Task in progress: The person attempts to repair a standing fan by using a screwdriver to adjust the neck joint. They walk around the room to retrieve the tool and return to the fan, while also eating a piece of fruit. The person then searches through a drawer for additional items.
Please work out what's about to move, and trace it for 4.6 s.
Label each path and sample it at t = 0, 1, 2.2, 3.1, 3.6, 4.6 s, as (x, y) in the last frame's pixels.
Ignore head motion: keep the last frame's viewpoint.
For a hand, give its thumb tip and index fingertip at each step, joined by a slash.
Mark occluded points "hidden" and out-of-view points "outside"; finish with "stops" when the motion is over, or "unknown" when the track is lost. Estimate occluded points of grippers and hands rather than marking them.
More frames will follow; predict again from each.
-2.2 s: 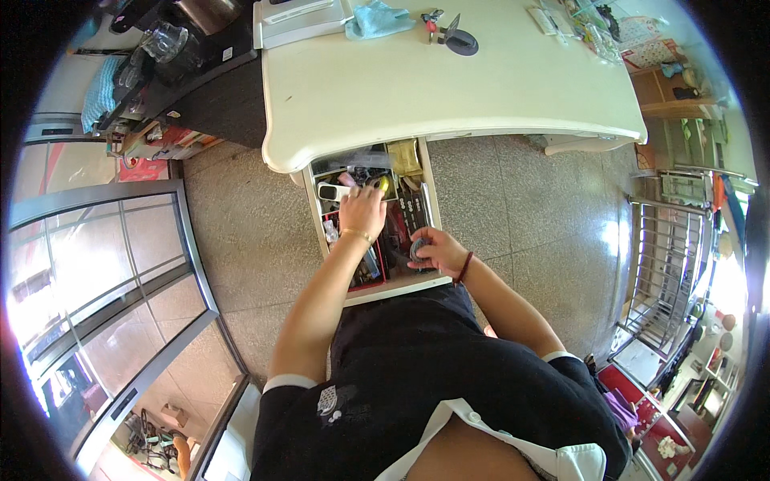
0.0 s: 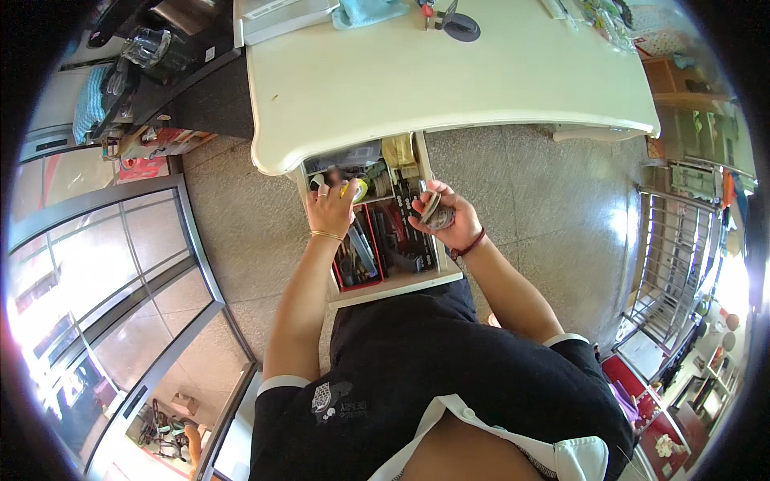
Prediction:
stack of round metal tins: (437, 213) (436, 225) (435, 212) (549, 75) stops
left hand: (348, 200)/(354, 182) (386, 194)/(376, 174) (382, 199)/(374, 181) (424, 243)/(423, 225) (360, 197)/(357, 175) (349, 195)/(349, 183)
right hand: (444, 192)/(432, 183) (441, 202)/(436, 211) (431, 197)/(431, 196) (533, 82)/(542, 66) (529, 58)/(545, 41) (378, 195)/(366, 183)

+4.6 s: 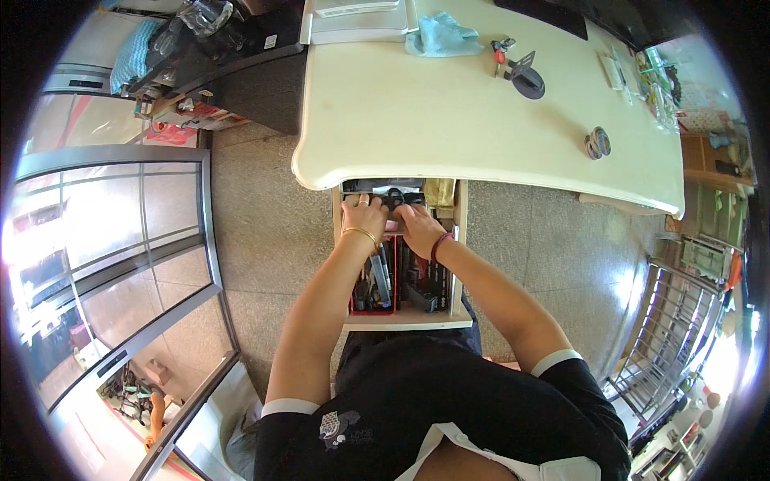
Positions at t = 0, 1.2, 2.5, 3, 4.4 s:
yellow tape roll: hidden (334, 231) (334, 231) (333, 234) (352, 218)
small pink box: hidden (347, 206) (349, 209) (349, 210) (364, 197)
left hand: (378, 224)/(381, 212) (347, 228)/(337, 218) (348, 232)/(338, 222) (349, 232)/(339, 222) (409, 231)/(394, 220)
right hand: (408, 231)/(398, 216) (388, 255)/(391, 214) (390, 251)/(388, 215) (391, 250)/(394, 223) (423, 219)/(425, 213)

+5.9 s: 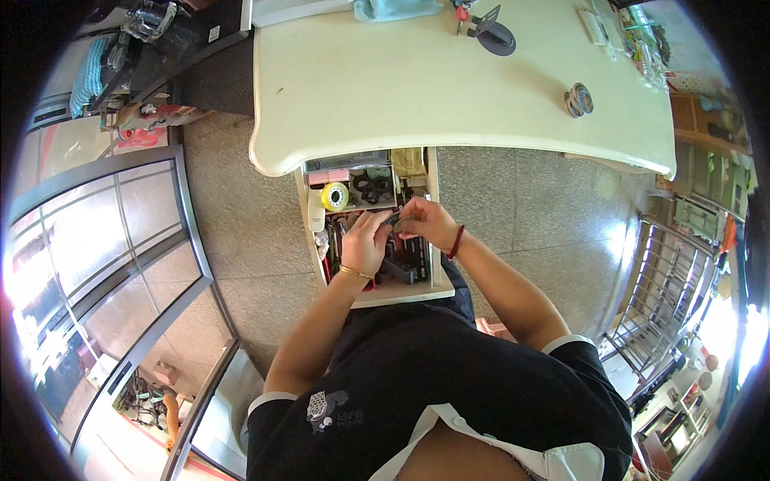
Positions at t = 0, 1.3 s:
white handheld device: (315, 210) (343, 190)
small round green tin: (393, 219) (553, 115)
left hand: (385, 227)/(385, 215) (387, 222)/(367, 190)
right hand: (400, 225)/(398, 214) (454, 190)/(471, 171)

